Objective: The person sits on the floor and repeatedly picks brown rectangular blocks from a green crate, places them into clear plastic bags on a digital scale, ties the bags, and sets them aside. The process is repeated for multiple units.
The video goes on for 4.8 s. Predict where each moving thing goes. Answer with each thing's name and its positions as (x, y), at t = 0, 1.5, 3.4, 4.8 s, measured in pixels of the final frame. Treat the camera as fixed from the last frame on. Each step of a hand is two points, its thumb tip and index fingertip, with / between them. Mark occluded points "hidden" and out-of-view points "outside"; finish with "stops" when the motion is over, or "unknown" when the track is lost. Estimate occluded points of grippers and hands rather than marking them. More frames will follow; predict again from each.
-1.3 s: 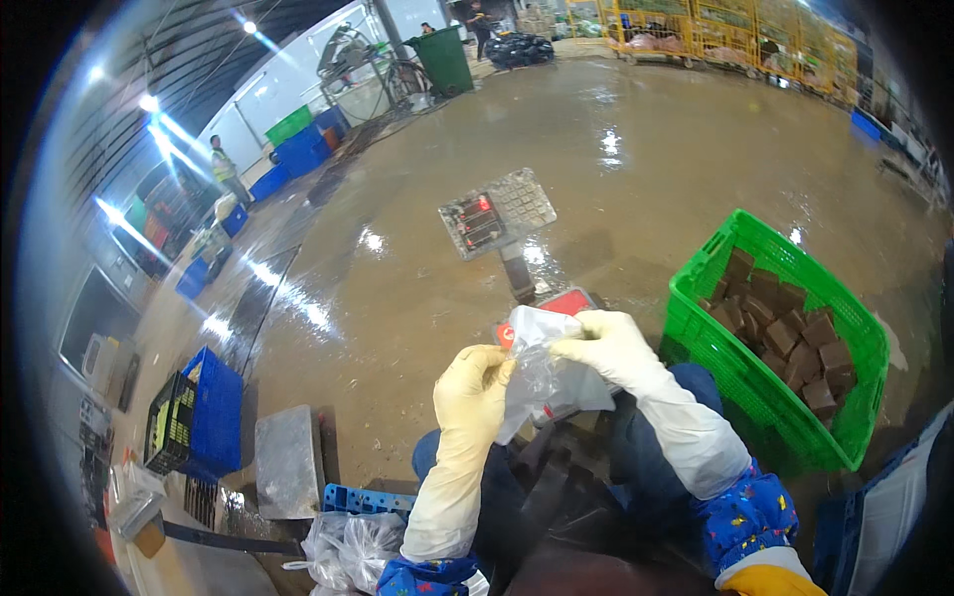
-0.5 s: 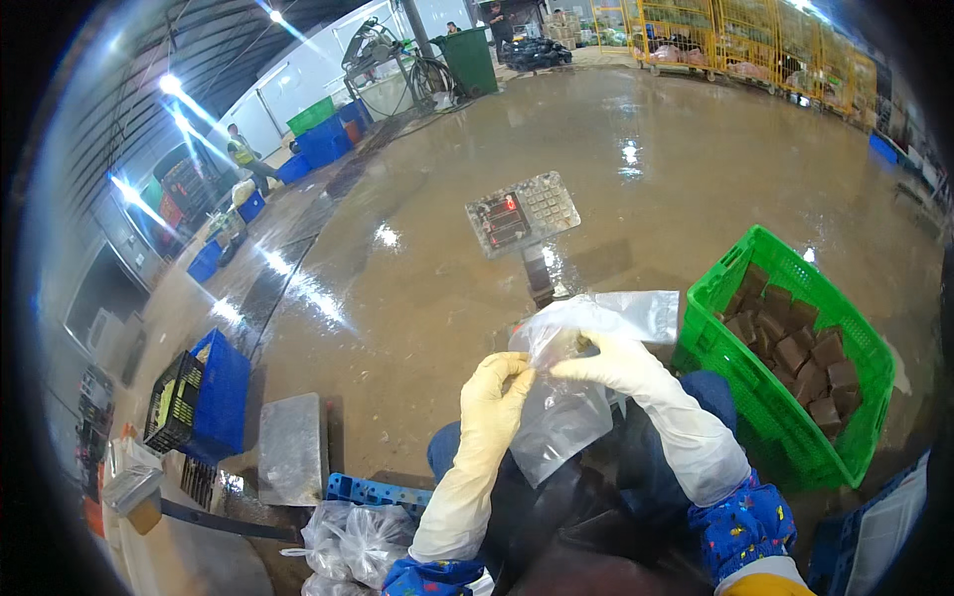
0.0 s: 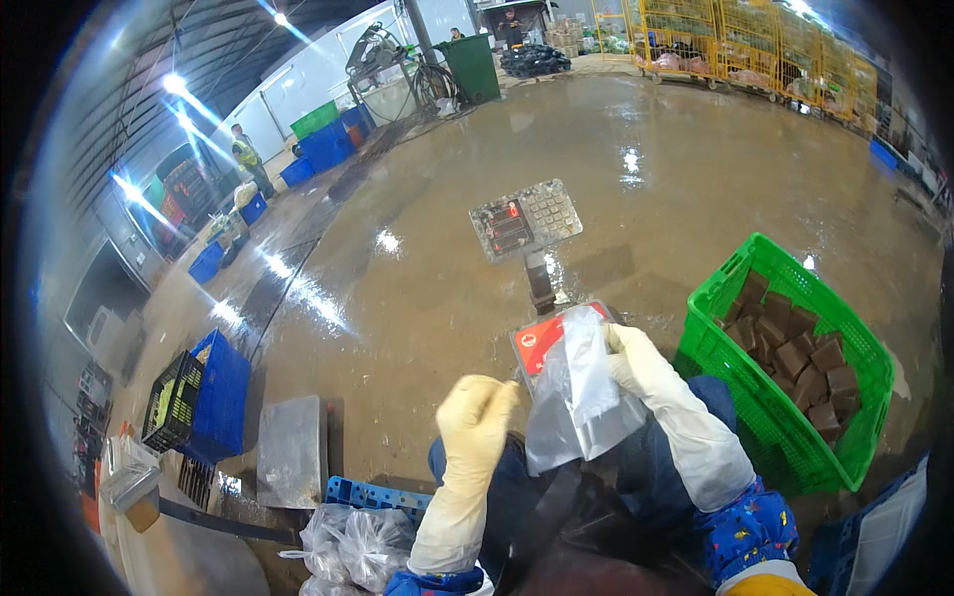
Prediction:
clear plastic bag: (578, 395) (599, 335) (589, 342) (608, 317)
brown block: hidden hidden (580, 355) (601, 321)
brown block: hidden hidden (635, 354) (659, 302)
left hand: (521, 390)/(510, 379) (558, 357)/(568, 352) (547, 351)/(556, 352) (554, 317)/(559, 335)
right hand: (579, 359)/(575, 349) (640, 304)/(620, 284) (591, 356)/(585, 356) (650, 316)/(657, 309)

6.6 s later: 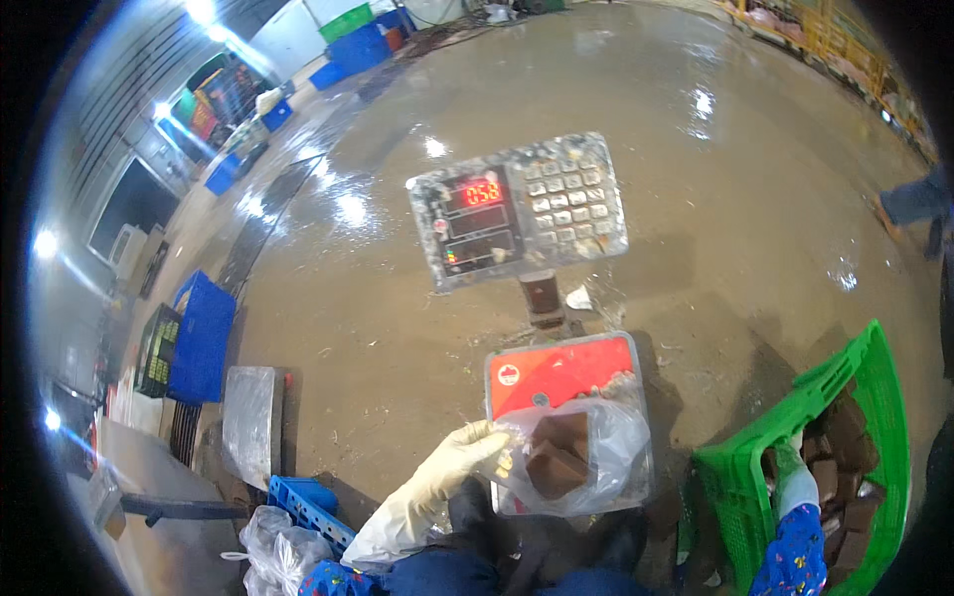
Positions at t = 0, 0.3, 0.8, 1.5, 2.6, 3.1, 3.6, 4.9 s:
clear plastic bag: (574, 454) (570, 464) (562, 473) (552, 464) (562, 471) (550, 487) (577, 462) (548, 465)
brown block: (555, 471) (548, 477) (527, 485) (525, 480) hidden hidden hidden hidden
left hand: (499, 438)/(514, 431) (485, 446)/(510, 423) (495, 467)/(493, 446) (464, 487)/(424, 437) (538, 514)/(548, 456) (554, 508)/(563, 491) (552, 472)/(586, 461) (564, 481)/(576, 468)
right hand: (790, 418)/(786, 411) (849, 459)/(854, 412) (681, 483)/(694, 452) (684, 525)/(696, 502) (585, 462)/(593, 451) (521, 488)/(518, 480) (581, 484)/(564, 466) (574, 486)/(566, 469)

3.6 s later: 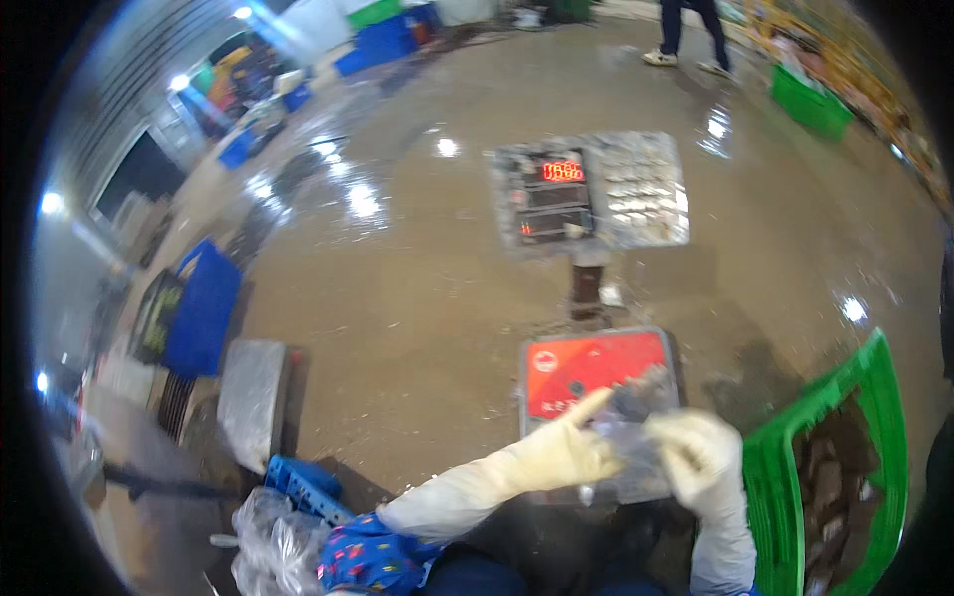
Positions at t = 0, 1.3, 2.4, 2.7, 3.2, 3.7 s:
clear plastic bag: (629, 444) (590, 450) (568, 453) (440, 438) (418, 464) (418, 464)
left hand: (599, 456)/(635, 444) (611, 465)/(616, 455) (506, 414)/(519, 436) (396, 484)/(400, 465) outside outside
right hand: (642, 461)/(632, 440) (621, 470)/(617, 451) (664, 458)/(659, 444) (681, 506)/(675, 493) (732, 507)/(722, 486) outside

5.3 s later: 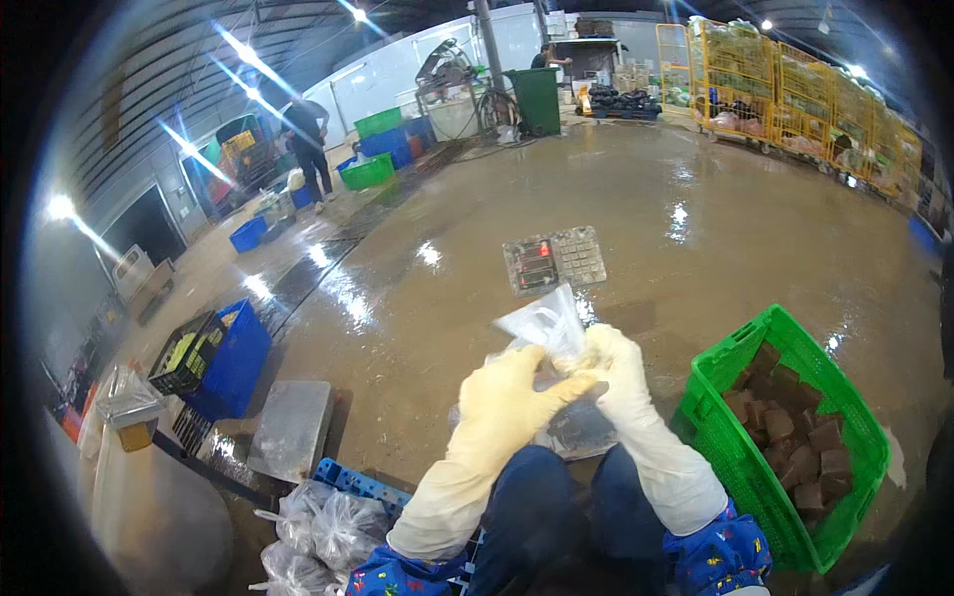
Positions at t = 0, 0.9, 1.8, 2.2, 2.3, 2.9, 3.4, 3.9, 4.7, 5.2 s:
clear plastic bag: (549, 331) (583, 373) (576, 391) (600, 408) (602, 406) (581, 374) (585, 390) (554, 385) (539, 384) (558, 397)
brown block: hidden hidden (829, 441) (733, 442) (624, 425) (602, 387) (582, 399) (562, 381) (534, 379) (527, 383)
brown block: hidden hidden hidden hidden hidden (810, 464) (725, 443) (585, 398) (549, 434) hidden
left hand: (560, 378)/(543, 375) (566, 374)/(556, 362) (588, 340)/(590, 349) (603, 349)/(605, 347) (614, 346)/(614, 344) (566, 321)/(579, 325) (576, 333)/(586, 339) (543, 339)/(546, 343) (518, 341)/(522, 343) (542, 352)/(543, 349)
right hand: (565, 366)/(583, 363) (625, 335)/(630, 352) (823, 459)/(822, 443) (747, 419)/(747, 402) (664, 412)/(657, 403) (772, 494)/(793, 472) (699, 397)/(704, 384) (789, 420)/(792, 405) (556, 458)/(545, 428) (544, 407)/(547, 382)

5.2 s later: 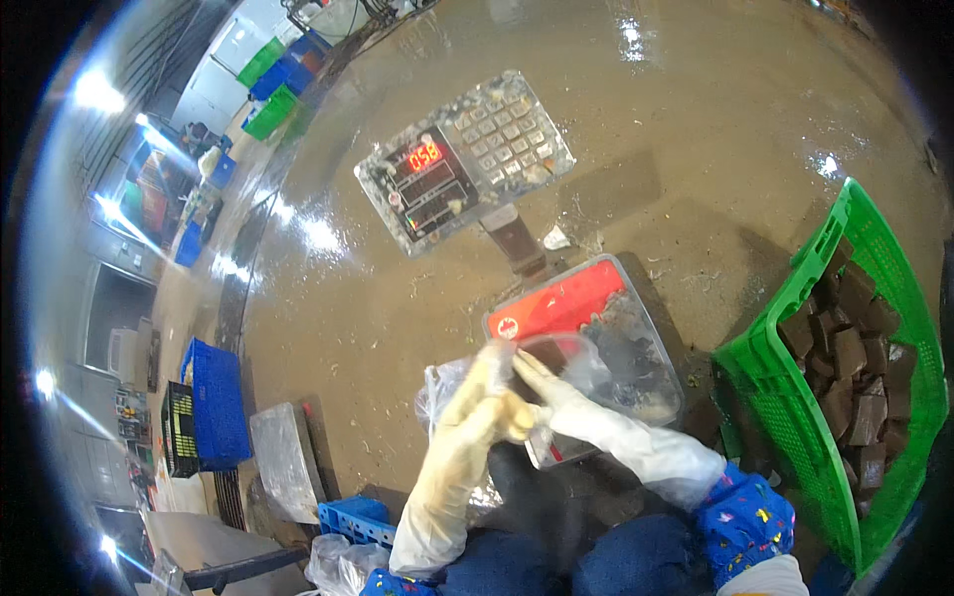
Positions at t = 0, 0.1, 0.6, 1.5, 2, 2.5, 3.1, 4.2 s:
clear plastic bag: (549, 372) (493, 369) (556, 385) stops
knife with blue handle: (739, 435) (739, 435) (739, 435) (739, 435) (730, 445) (752, 457) (766, 465) (747, 448)
brown block: (494, 368) (493, 369) (557, 390) stops
brown block: (702, 420) (702, 420) (702, 420) (702, 420) hidden hidden hidden (690, 384)
left hand: (483, 388)/(493, 350) (428, 368)/(438, 336) (447, 410)/(445, 387) (506, 480)/(510, 461) (701, 434)/(689, 401) (709, 460)/(716, 421) (729, 450)/(737, 435) (709, 424)/(703, 407)
right hand: (526, 420)/(524, 360) (542, 400)/(541, 357) (678, 388)/(664, 378) (715, 488)/(716, 470) (725, 480)/(746, 442) (735, 517)/(742, 499) (742, 531)/(761, 499) (734, 514)/(748, 478)

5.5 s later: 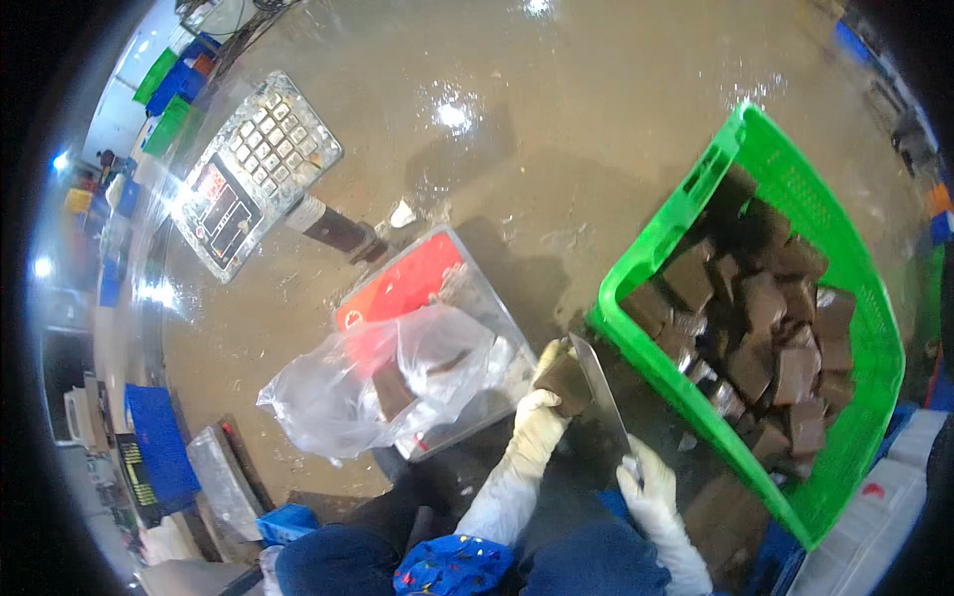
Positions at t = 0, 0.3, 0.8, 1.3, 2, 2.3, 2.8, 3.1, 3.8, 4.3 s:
clear plastic bag: (385, 381) (385, 381) (385, 381) (385, 381) (385, 381) (438, 387) (399, 426) (369, 435) (371, 405) (379, 414)
knife with blue handle: (604, 402) (582, 417) (592, 408) (620, 393) hidden hidden hidden hidden hidden hidden
brown block: (565, 383) (567, 398) (587, 400) (360, 381) hidden hidden hidden hidden hidden hidden
left hand: (554, 389)/(559, 338) (562, 413)/(567, 347) (593, 423)/(600, 371) (391, 381)/(372, 361) (254, 488)/(219, 449) (402, 445)/(417, 417) (369, 484)/(372, 474) (346, 470)/(350, 458) (408, 417)/(414, 405) (380, 432)/(399, 418)
right hand: (615, 473)/(625, 439) (604, 470)/(609, 445) (622, 458)/(624, 440) (638, 443)/(643, 411) (487, 440)/(468, 405) (504, 412)/(492, 385) (467, 402)/(451, 334) (426, 480)/(393, 401) (375, 447)/(369, 446) (411, 454)/(402, 447)

